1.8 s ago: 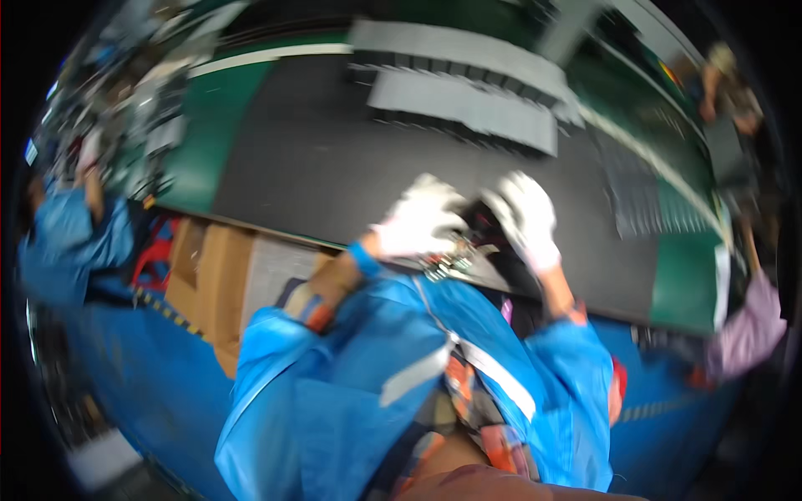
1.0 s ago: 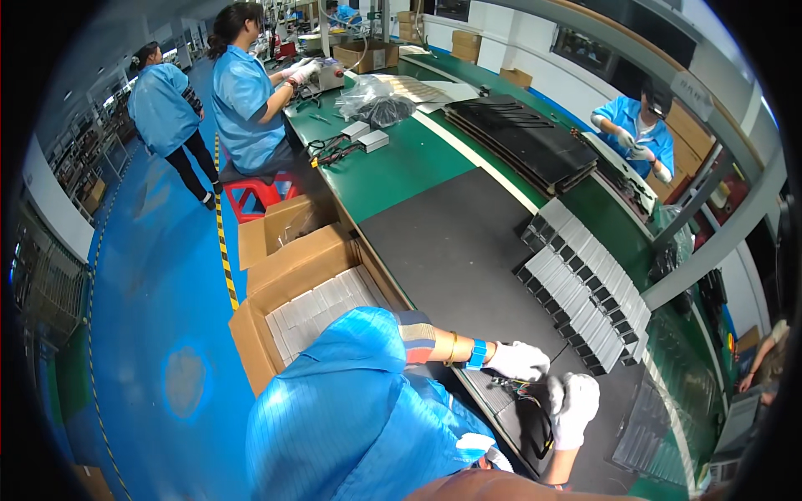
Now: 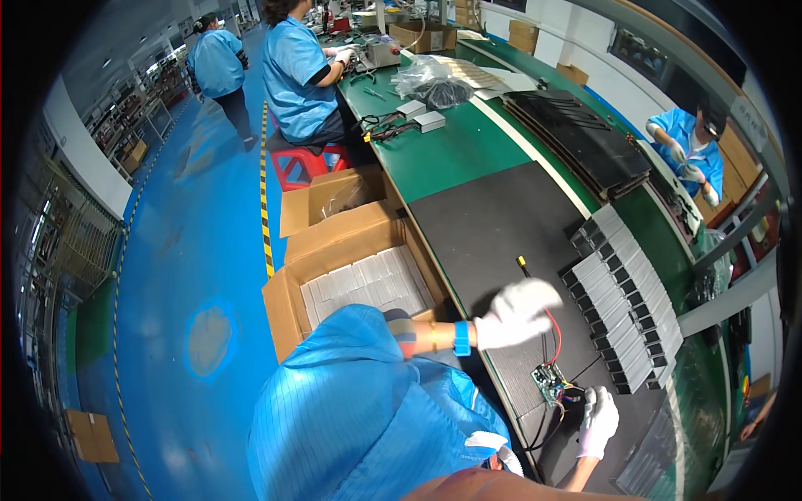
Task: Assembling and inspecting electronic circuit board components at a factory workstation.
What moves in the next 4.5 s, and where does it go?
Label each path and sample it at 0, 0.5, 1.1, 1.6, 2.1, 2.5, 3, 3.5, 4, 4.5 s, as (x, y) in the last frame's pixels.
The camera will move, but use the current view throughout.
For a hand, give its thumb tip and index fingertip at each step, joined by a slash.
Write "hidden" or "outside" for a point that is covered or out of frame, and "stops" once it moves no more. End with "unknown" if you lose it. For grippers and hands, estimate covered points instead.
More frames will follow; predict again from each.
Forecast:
left hand: (545, 327)/(556, 301) (543, 387)/(554, 387) (531, 379)/(547, 371) (535, 386)/(551, 372) (543, 374)/(547, 368) (544, 383)/(554, 374) (514, 429)/(535, 414) (533, 412)/(538, 408) (528, 407)/(541, 400) (536, 416)/(546, 406)
right hand: (590, 392)/(591, 395) (550, 419)/(560, 409) (540, 405)/(552, 398) (533, 404)/(544, 397) (522, 417)/(529, 405) (540, 427)/(541, 432) (567, 425)/(553, 427) (549, 425)/(540, 424) (537, 427)/(541, 411) (550, 428)/(559, 414)

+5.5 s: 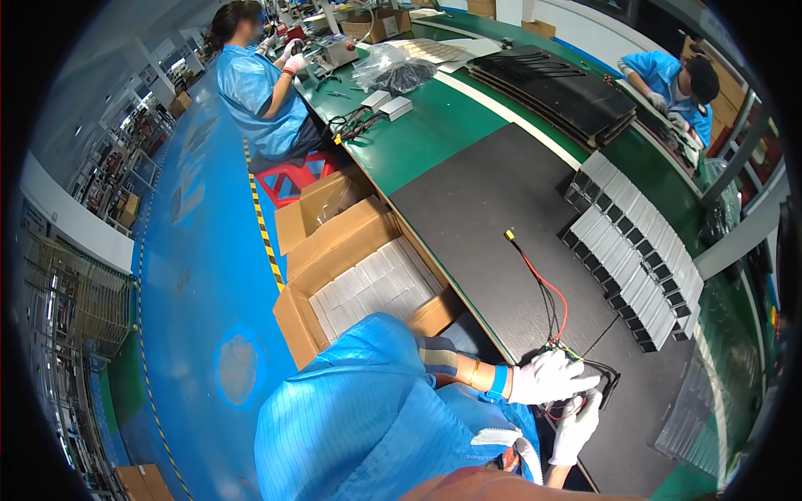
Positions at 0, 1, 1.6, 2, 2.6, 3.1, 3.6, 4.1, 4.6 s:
left hand: (570, 394)/(582, 377) (565, 394)/(575, 387) (565, 395)/(573, 389) (557, 401)/(563, 396) (552, 395)/(559, 385) (550, 390)/(559, 382) (540, 386)/(555, 371) (550, 377)/(554, 371) (540, 371)/(550, 360)
right hand: (578, 397)/(586, 390) (575, 388)/(590, 381) (584, 396)/(583, 393) (573, 397)/(576, 399) (566, 383)/(561, 386) (564, 380)/(559, 379) (556, 388)/(557, 378) (544, 388)/(556, 378) (564, 387)/(562, 382)

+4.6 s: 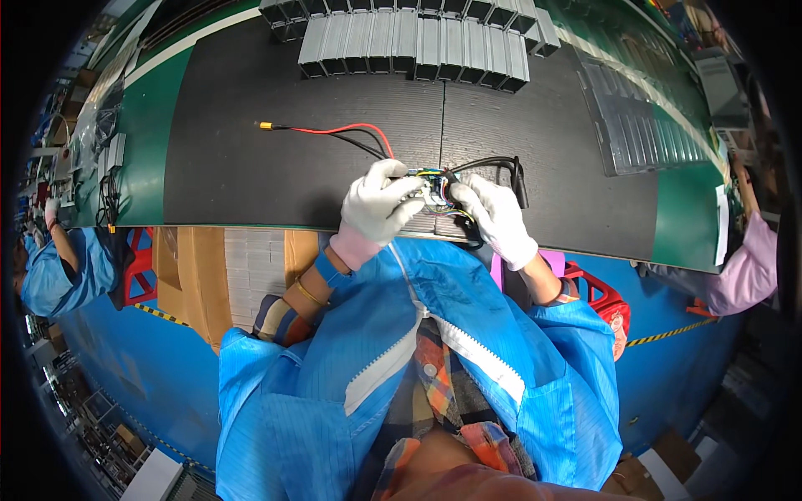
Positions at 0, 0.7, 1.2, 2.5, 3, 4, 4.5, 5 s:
left hand: (416, 204)/(416, 186) (420, 204)/(422, 187) (423, 208)/(426, 185) (432, 203)/(441, 190) (431, 206)/(443, 200) (434, 214)/(438, 202) (442, 206)/(441, 194) (439, 206)/(440, 193)
right hand: (455, 199)/(450, 193) (459, 207)/(455, 194) (462, 199)/(468, 195) (450, 195)/(459, 193) (464, 199)/(475, 214) (444, 192)/(466, 173) (464, 237)/(460, 216) (486, 217)/(492, 215)

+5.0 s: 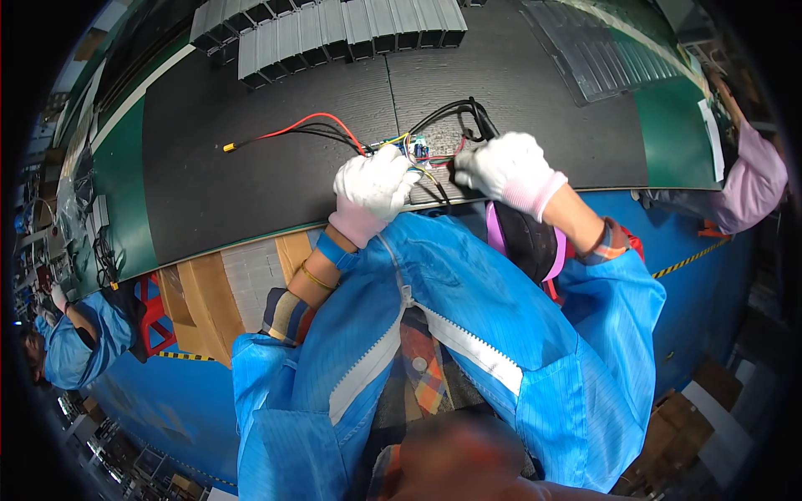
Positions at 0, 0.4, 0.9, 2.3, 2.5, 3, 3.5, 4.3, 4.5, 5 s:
left hand: (411, 176)/(409, 164) (414, 180)/(411, 162) (411, 175)/(407, 168) (419, 173)/(411, 165) (417, 171)/(401, 156) (415, 168)/(395, 143) (399, 174)/(409, 149) (390, 163)/(408, 150) (390, 162)/(407, 148) (403, 166)/(410, 151)
right hand: (462, 177)/(469, 173) (471, 96)/(467, 106) (445, 174)/(446, 193) (460, 112)/(469, 109) (401, 175)/(411, 162) (407, 191)/(402, 172) (455, 156)/(469, 145) (461, 152)/(469, 144) (458, 163)/(448, 144) (443, 167)/(434, 159)

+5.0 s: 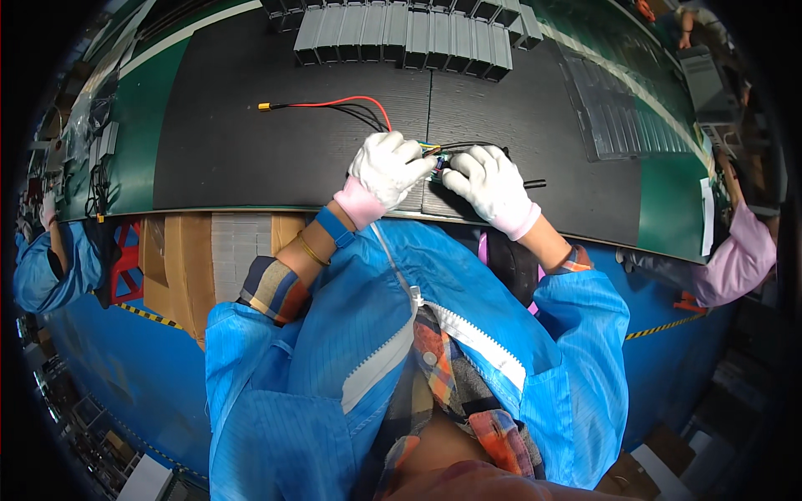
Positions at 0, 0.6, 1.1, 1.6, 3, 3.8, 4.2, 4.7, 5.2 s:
left hand: (420, 177)/(431, 164) (405, 182)/(406, 153) (409, 165)/(403, 156) (420, 205)/(432, 179) (432, 203)/(438, 177) (435, 208)/(440, 182) (414, 196)/(419, 175) (431, 204)/(439, 175) (431, 198)/(439, 179)
right hand: (457, 186)/(452, 177) (454, 193)/(439, 177) (452, 192)/(436, 176) (453, 193)/(438, 175) (490, 177)/(475, 210) (479, 235)/(485, 236) (424, 256)/(409, 254) (491, 145)/(499, 144) (481, 213)/(480, 199)

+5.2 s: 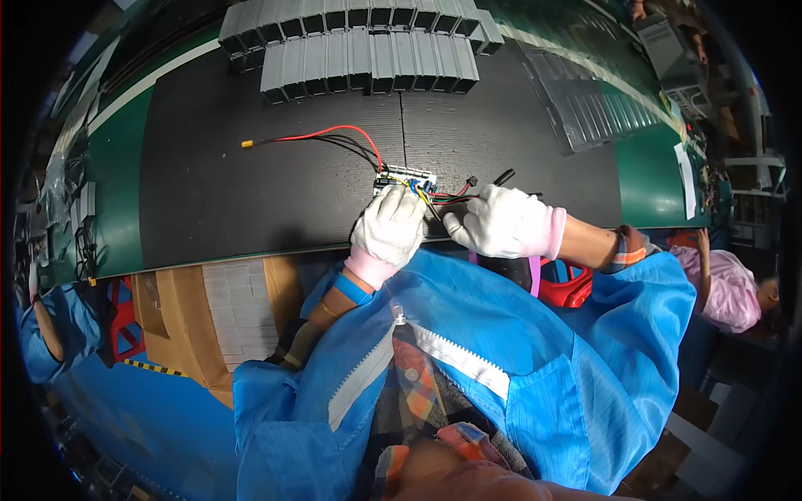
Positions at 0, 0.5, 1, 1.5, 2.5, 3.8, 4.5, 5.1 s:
left hand: (416, 221)/(422, 202) (412, 208)/(418, 189) (410, 207)/(418, 189) (410, 206)/(417, 191) (417, 219)/(412, 205) (406, 214)/(414, 194) (381, 170)/(377, 162) (405, 207)/(411, 194)
right hand: (468, 229)/(465, 216) (474, 212)/(471, 195) (477, 209)/(463, 195) (475, 180)/(462, 161) (441, 216)/(427, 201) (434, 213)/(432, 203) (434, 210)/(429, 199) (422, 209)/(422, 177)

